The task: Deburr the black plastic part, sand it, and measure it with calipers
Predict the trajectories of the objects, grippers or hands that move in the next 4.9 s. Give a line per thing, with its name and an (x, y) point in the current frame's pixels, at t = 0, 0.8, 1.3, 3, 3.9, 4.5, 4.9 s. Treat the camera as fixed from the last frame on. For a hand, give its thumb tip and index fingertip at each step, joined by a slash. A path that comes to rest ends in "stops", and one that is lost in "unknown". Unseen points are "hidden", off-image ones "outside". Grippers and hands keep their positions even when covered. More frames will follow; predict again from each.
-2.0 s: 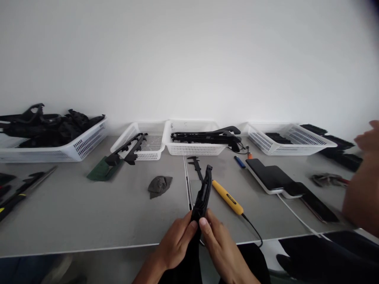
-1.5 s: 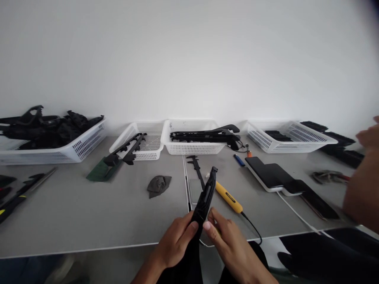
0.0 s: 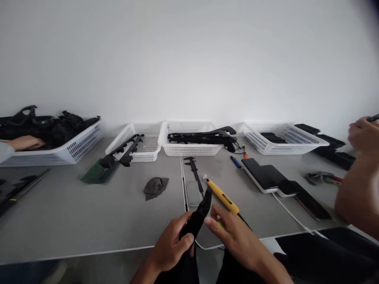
long black plastic part: (194, 223) (194, 223) (195, 222) (181, 211) (173, 186) (168, 174) (185, 168)
yellow utility knife: (221, 223) (228, 224) (228, 218) (205, 206) (206, 191) (207, 189) (207, 186)
white and grey sanding block: (194, 192) (194, 192) (194, 192) (194, 192) hidden hidden (200, 146)
left hand: (198, 230)/(203, 229) (195, 223)/(197, 215) (195, 223)/(198, 217) (183, 206)/(186, 209) unknown
right hand: (206, 214)/(215, 227) (211, 212)/(221, 227) (214, 212)/(223, 228) (203, 210)/(208, 188) (195, 206)/(195, 191) (193, 191)/(193, 182) (201, 147)/(202, 146)

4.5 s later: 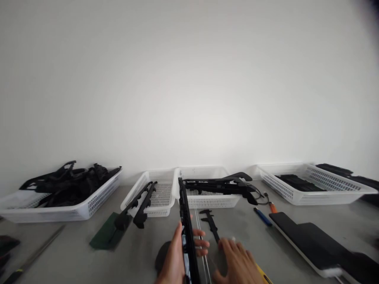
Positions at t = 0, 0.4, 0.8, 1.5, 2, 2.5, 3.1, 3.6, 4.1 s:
long black plastic part: (188, 237) (206, 228) (209, 202) (207, 195) (198, 193) (200, 193) (201, 191) (202, 190) (200, 187)
white and grey sanding block: hidden (221, 204) (216, 180) (212, 174) (210, 177) (211, 176) (212, 175) (215, 174) (212, 176)
left hand: (183, 219)/(195, 221) (200, 205)/(215, 222) (211, 182)/(216, 192) (202, 173)/(201, 176) (195, 174)/(195, 177) (200, 175)/(200, 180) (200, 175)/(199, 179) (201, 172)/(201, 177) (201, 168)/(203, 176)
right hand: (219, 265)/(217, 250) (221, 201)/(221, 198) (215, 177)/(217, 168) (211, 180)/(208, 171) (215, 183)/(206, 176) (218, 181)/(208, 177) (220, 181)/(210, 177) (218, 180)/(211, 175) (214, 180)/(209, 175)

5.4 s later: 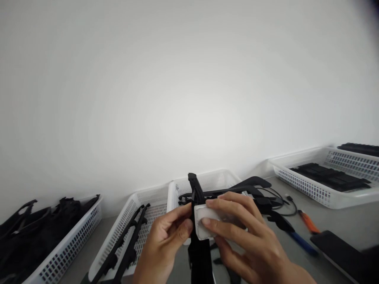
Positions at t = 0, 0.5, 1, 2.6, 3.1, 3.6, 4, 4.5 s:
long black plastic part: (200, 246) (195, 247) (207, 236) (214, 249) (205, 259) (214, 234) (226, 242) (230, 249)
white and grey sanding block: (212, 222) (207, 226) (215, 209) (218, 225) (214, 236) (229, 218) (242, 220) (246, 225)
left hand: (195, 220)/(195, 204) (186, 204)/(185, 193) (193, 207)/(199, 196) (202, 210)/(204, 204) (190, 201)/(197, 194) (198, 202)/(203, 190) (215, 214)/(217, 193) (222, 224)/(224, 201)
right hand: (223, 232)/(202, 231) (220, 233)/(199, 228) (226, 219)/(208, 213) (231, 231)/(214, 226) (225, 242)/(208, 241) (242, 219)/(227, 214) (235, 206)/(237, 211) (241, 205)/(244, 214)

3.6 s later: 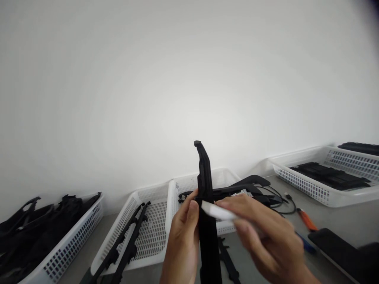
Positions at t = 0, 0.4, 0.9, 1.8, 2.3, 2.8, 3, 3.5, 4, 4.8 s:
long black plastic part: (208, 229) (219, 236) (222, 242) (233, 232) (229, 229) (239, 228) (246, 230) (230, 229) (219, 238) outside
white and grey sanding block: (222, 213) (235, 215) (238, 219) (247, 200) (250, 196) (261, 184) (255, 193) (235, 199) (227, 208) outside
left hand: (193, 198)/(199, 187) (209, 209)/(212, 190) (214, 218)/(218, 197) (223, 211)/(245, 215) (218, 209)/(246, 221) (229, 214)/(254, 232) (234, 215)/(253, 227) (216, 207)/(243, 221) (202, 208)/(228, 237) outside
right hand: (235, 214)/(220, 210) (228, 201)/(231, 206) (233, 200)/(237, 209) (241, 184)/(249, 196) (246, 180)/(259, 180) (256, 171)/(264, 179) (251, 176)/(258, 184) (232, 186)/(240, 193) (221, 198)/(225, 203) outside

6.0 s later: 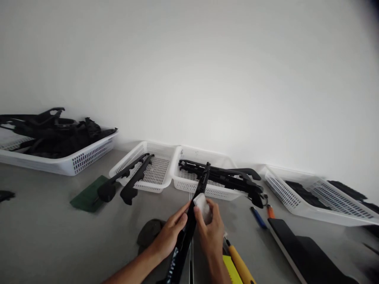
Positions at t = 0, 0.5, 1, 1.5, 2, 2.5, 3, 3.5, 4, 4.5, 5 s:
long black plastic part: (189, 225) (189, 225) (187, 223) (184, 226) (189, 221) (189, 230) (192, 227) (189, 220) (192, 215) (192, 213) (187, 209)
white and grey sanding block: (202, 207) (201, 207) (201, 205) (194, 203) (204, 208) (198, 210) (200, 210) (200, 209) (196, 210) (197, 209) (195, 213)
left hand: (187, 213)/(192, 205) (190, 217)/(193, 212) (189, 215)/(194, 213) (185, 211)/(189, 208) (192, 228)/(194, 208) (194, 235)/(200, 211) (198, 233)/(201, 209) (190, 218)/(193, 207) (197, 220)/(201, 210) (196, 225)/(200, 211) (186, 209)/(191, 220)
right hand: (195, 208)/(201, 202) (196, 207)/(201, 203) (195, 206)/(198, 204) (192, 209)/(197, 197) (198, 208)/(205, 198) (195, 210)/(207, 193) (197, 210)/(208, 193) (194, 211)/(203, 195) (192, 213)/(201, 192) (197, 212)/(199, 195) (189, 215)/(195, 205)

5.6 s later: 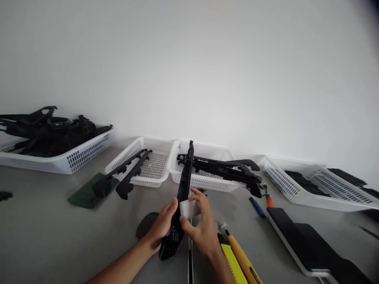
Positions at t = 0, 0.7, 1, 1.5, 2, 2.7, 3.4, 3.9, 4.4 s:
long black plastic part: (182, 197) (181, 196) (185, 198) (182, 190) (185, 192) (186, 194) (192, 199) stops
white and grey sanding block: (189, 208) (188, 208) (199, 201) (190, 211) (193, 207) (195, 206) (200, 204) (195, 206) (194, 208)
left hand: (178, 196)/(185, 207) (178, 195)/(189, 204) (183, 200)/(188, 214) (180, 196)/(182, 204) (185, 205)/(191, 203) (186, 209)/(193, 211) (190, 215)/(197, 219) (191, 219)/(198, 218) (191, 216)/(196, 218)
right hand: (182, 218)/(185, 203) (180, 214)/(186, 199) (192, 200)/(200, 194) (185, 208)/(189, 201) (191, 201)/(190, 198) (198, 201)/(192, 189) (196, 200)/(203, 188) (193, 202)/(199, 189) (192, 205)/(196, 189)

